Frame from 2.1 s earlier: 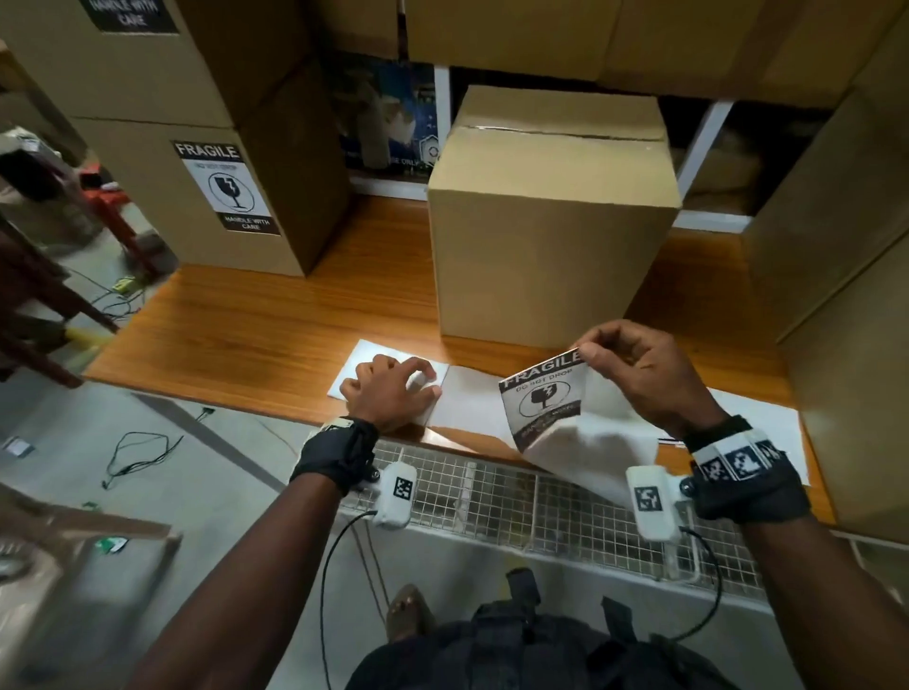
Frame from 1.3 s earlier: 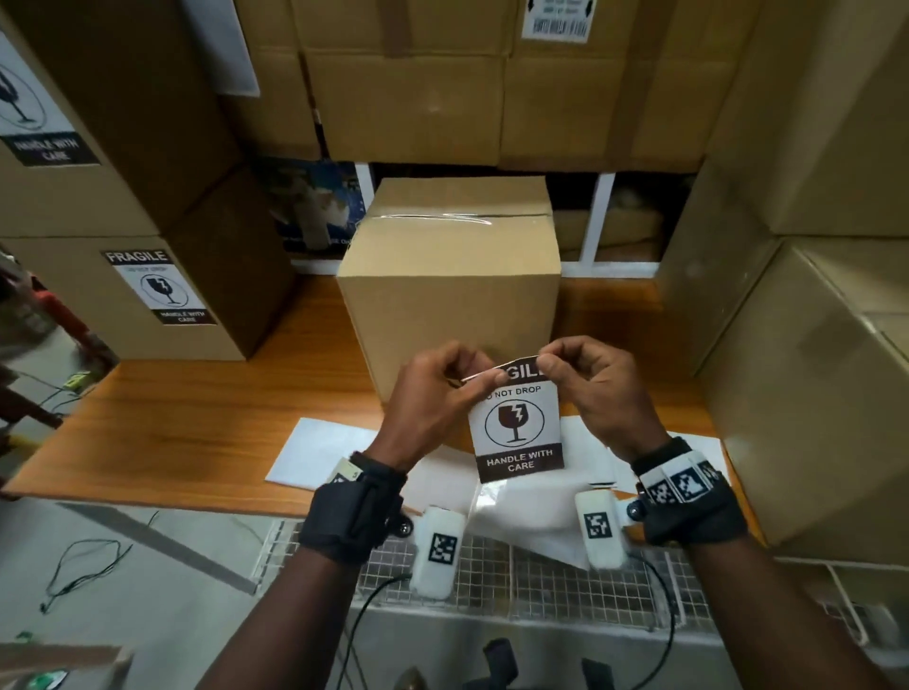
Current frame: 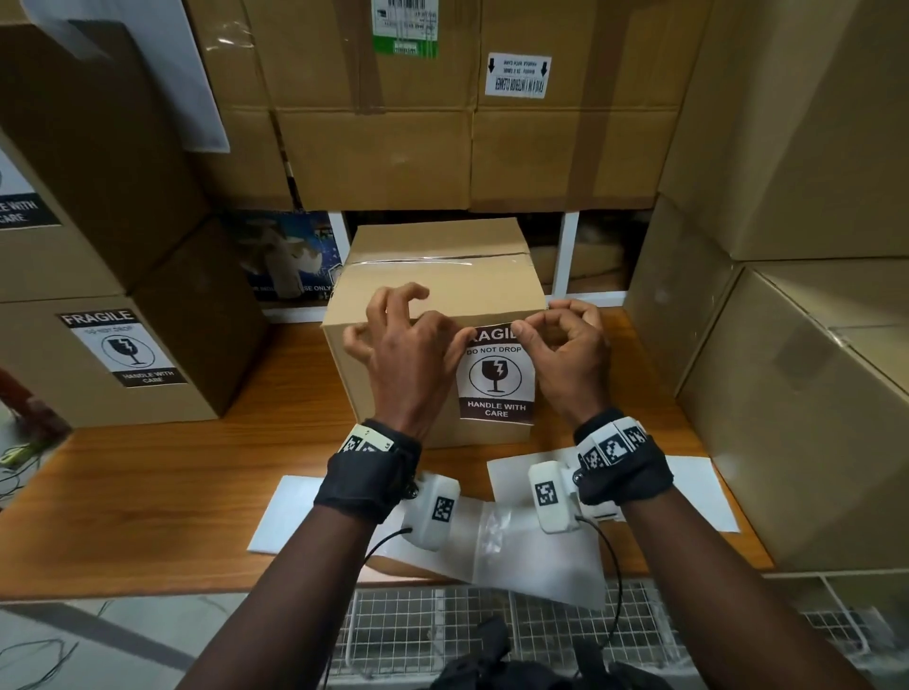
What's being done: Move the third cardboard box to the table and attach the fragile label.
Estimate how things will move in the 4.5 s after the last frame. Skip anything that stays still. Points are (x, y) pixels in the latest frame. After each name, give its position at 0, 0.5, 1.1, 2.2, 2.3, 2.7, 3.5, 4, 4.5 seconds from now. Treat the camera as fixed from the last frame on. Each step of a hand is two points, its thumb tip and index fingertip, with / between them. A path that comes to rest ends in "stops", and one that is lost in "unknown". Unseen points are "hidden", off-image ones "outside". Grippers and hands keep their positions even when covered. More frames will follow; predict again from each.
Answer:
left hand: (471, 335)/(451, 337) (472, 325)/(454, 340) (474, 325)/(456, 339) (472, 327)/(441, 314) (470, 328)/(441, 313) (466, 328)/(440, 314) (459, 324)/(439, 311) (454, 328)/(444, 309) (469, 346)/(459, 324)
right hand: (515, 322)/(528, 323) (514, 318)/(525, 321) (518, 319)/(529, 322) (525, 330)/(555, 313) (527, 339)/(555, 333) (529, 346)/(551, 338) (529, 325)/(546, 322) (523, 331)/(532, 333) (525, 341)/(526, 335)

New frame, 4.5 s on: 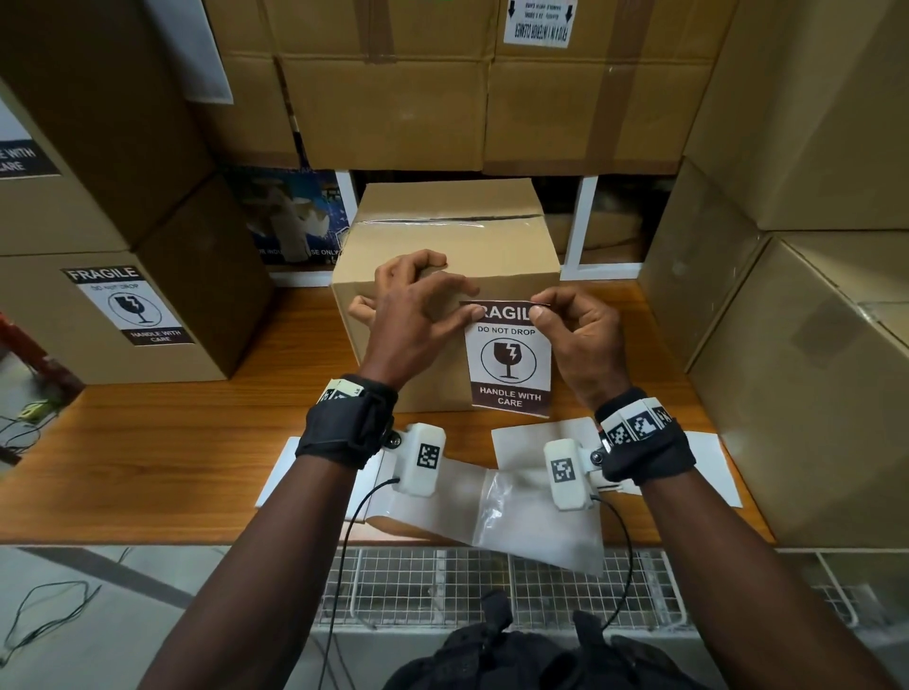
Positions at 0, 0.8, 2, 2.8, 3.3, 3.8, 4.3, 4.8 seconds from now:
fragile label: (508, 357) (500, 333) (502, 331) (502, 333) (501, 333) (497, 324) stops
left hand: (478, 312)/(467, 289) (473, 291)/(456, 297) (472, 286)/(443, 275) (497, 281)/(451, 273) (467, 288)/(449, 275) (488, 344)/(443, 271) (479, 305)/(451, 271) (478, 354)/(439, 268)
right hand: (536, 309)/(537, 302) (535, 286)/(542, 287) (534, 284)/(569, 260) (547, 278)/(554, 253) (512, 294)/(547, 257) (523, 315)/(560, 249) (520, 342)/(548, 281) (492, 328)/(526, 304)

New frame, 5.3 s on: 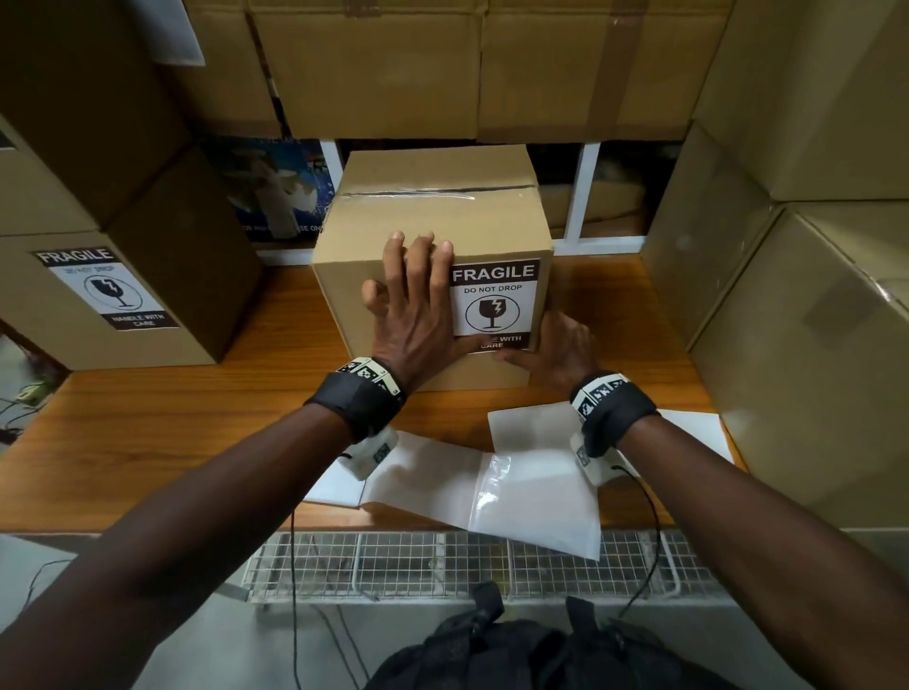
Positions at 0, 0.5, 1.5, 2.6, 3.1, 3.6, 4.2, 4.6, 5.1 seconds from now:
taped cardboard box: (433, 260) (433, 260) (433, 260) (433, 260) (416, 257) (214, 83) hidden hidden outside
fragile label: (493, 306) (493, 306) (493, 306) (493, 306) (466, 288) outside hidden hidden hidden
left hand: (500, 330)/(433, 248) (472, 335)/(424, 248) (444, 249)/(442, 236) (343, 288)/(281, 258) (336, 303)/(310, 256) (57, 189)/outside unknown
right hand: (492, 353)/(530, 292) (516, 352)/(536, 282) (529, 238)/(536, 221) (508, 294)/(537, 247) (485, 290)/(496, 255) (355, 126)/outside unknown

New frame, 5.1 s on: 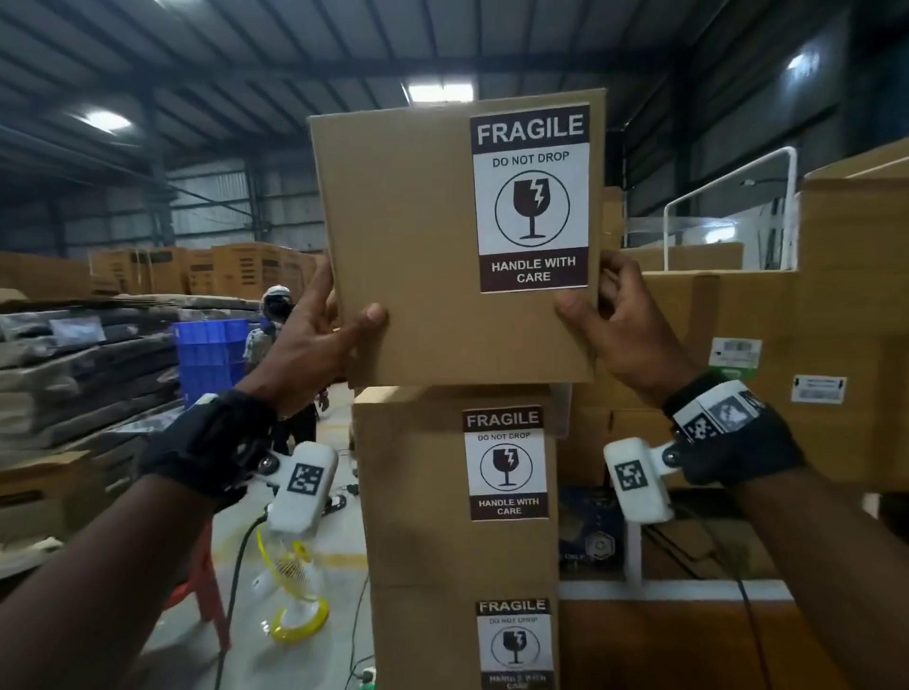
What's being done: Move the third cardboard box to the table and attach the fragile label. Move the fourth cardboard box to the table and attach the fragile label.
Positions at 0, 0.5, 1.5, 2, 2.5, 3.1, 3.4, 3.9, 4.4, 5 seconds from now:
taped cardboard box: (462, 242) (446, 284) (445, 284) (445, 284) hidden hidden hidden hidden hidden hidden
fragile label: (531, 201) (501, 246) (501, 251) (501, 251) hidden hidden hidden hidden hidden hidden
left hand: (375, 310)/(359, 248) (371, 375)/(376, 353) (366, 394)/(383, 391) (361, 423)/(349, 397) outside outside outside outside outside outside
right hand: (562, 301)/(585, 257) (534, 381)/(543, 344) (552, 388)/(546, 368) (535, 437)/(548, 395) outside outside unknown

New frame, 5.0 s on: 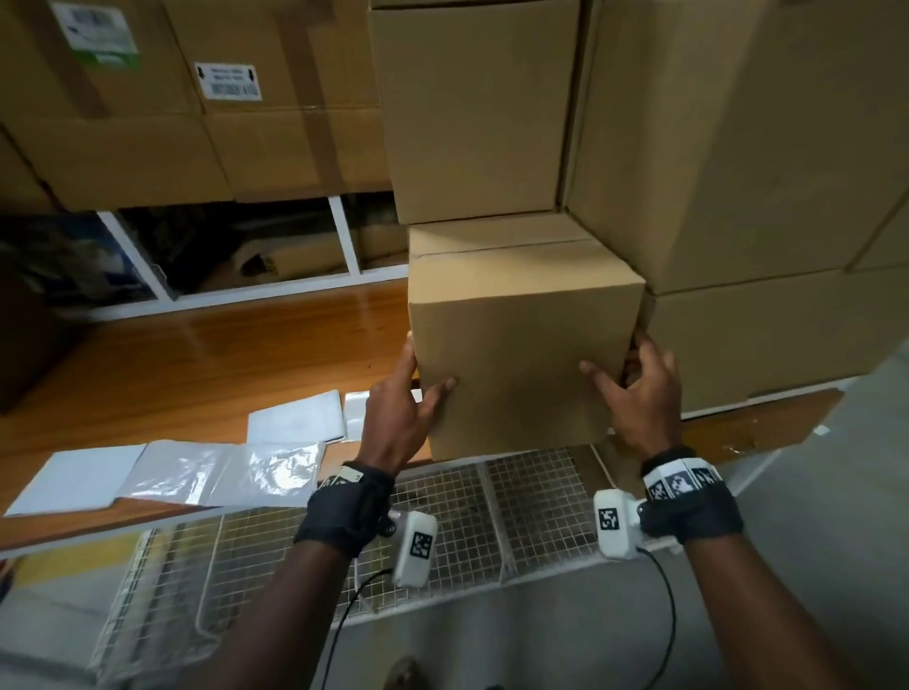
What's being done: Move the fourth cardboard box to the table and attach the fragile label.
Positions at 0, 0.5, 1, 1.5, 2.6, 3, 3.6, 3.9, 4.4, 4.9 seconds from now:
taped cardboard box: (523, 334) (449, 310) (205, 290) (144, 299) stops
folded white label backing strip: (182, 472) (182, 472) (182, 472) (182, 472) (233, 462) (264, 455) (256, 451) (260, 450) (258, 449) (271, 448)
left hand: (456, 377)/(420, 328) (349, 363)/(313, 293) (78, 344)/(57, 284) (71, 345)/(39, 305) (148, 480)/(160, 454) (201, 481)/(191, 444) (215, 485)/(196, 445) (222, 479)/(204, 451) (192, 463)/(195, 470) (170, 460)/(168, 473)
right hand: (584, 363)/(622, 335) (533, 360)/(587, 287) (270, 323)/(313, 262) (187, 331)/(224, 307) (290, 457)/(314, 418) (328, 443)/(346, 406) (237, 466)/(253, 462) (243, 450)/(252, 449) (225, 429)/(214, 425) (217, 435)/(212, 419)

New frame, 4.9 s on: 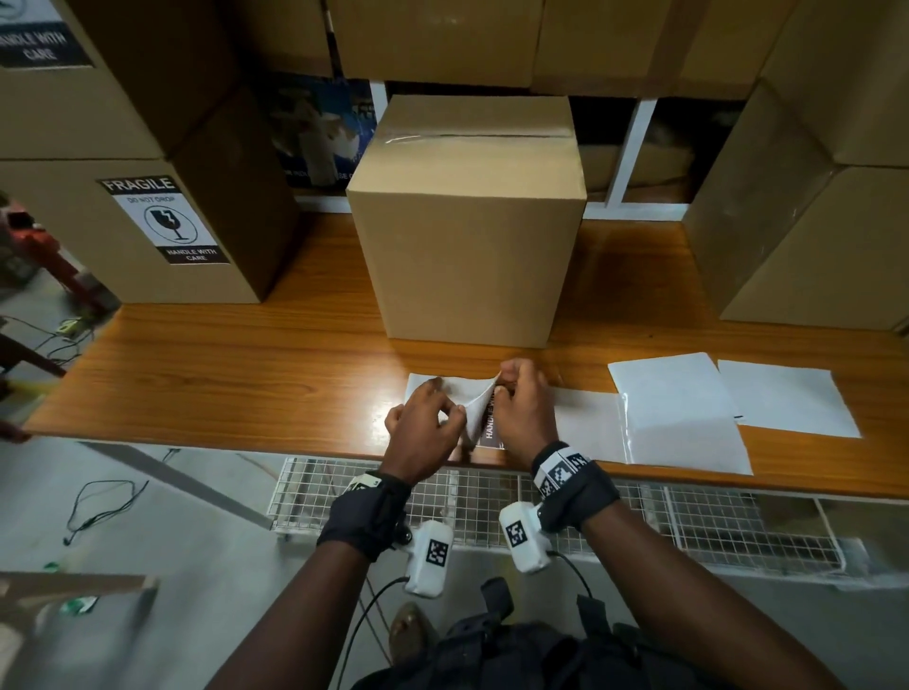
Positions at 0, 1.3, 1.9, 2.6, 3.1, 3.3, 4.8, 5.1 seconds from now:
fragile label: hidden (434, 411) (434, 411) (434, 411) (438, 412) (437, 412) (447, 414) (465, 411)
folded white label backing strip: (568, 423) (554, 421) (557, 423) (578, 416) (581, 415) (580, 416) (533, 426) (534, 425)
left hand: (458, 407)/(457, 421) (293, 379)/(314, 386) (304, 400)/(301, 402) (395, 412)/(396, 383) (400, 415)/(399, 389) (403, 410)/(397, 390) (408, 429)/(398, 387) (401, 431)/(397, 387)
right hand: (503, 390)/(498, 369) (414, 420)/(425, 380) (399, 427)/(418, 380) (425, 395)/(418, 384) (420, 387)/(410, 371) (421, 386)/(411, 370) (445, 378)/(436, 375) (476, 368)/(466, 364)

